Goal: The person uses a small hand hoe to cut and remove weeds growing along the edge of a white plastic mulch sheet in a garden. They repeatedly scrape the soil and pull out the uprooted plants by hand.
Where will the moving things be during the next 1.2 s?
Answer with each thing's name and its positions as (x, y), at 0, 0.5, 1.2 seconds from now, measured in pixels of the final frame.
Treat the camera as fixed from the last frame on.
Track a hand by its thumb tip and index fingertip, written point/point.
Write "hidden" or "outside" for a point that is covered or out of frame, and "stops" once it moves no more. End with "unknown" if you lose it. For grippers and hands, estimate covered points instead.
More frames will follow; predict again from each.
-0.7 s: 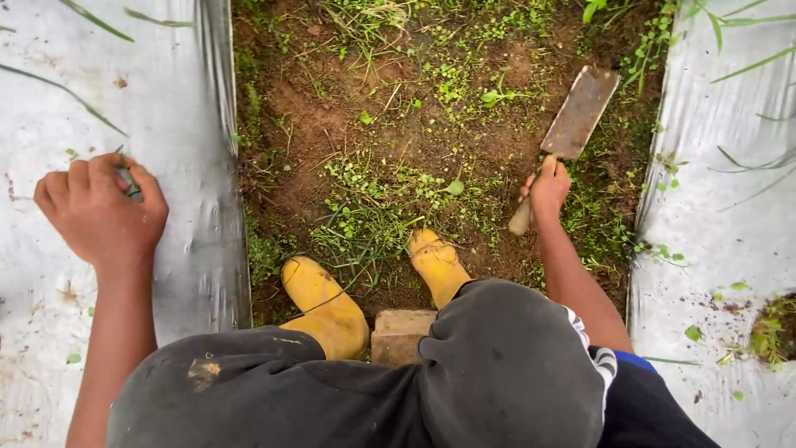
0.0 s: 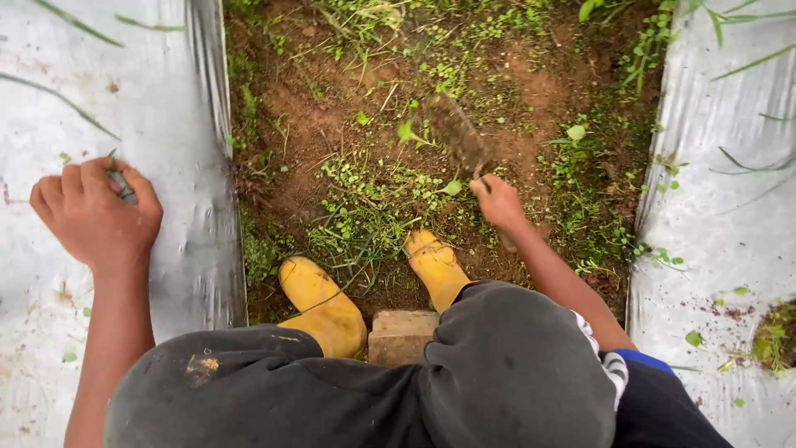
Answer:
small hand hoe with wooden handle: (470, 156) (444, 163) (443, 176)
right hand: (477, 182)/(478, 188) (455, 200)/(455, 212) (449, 212)/(450, 223)

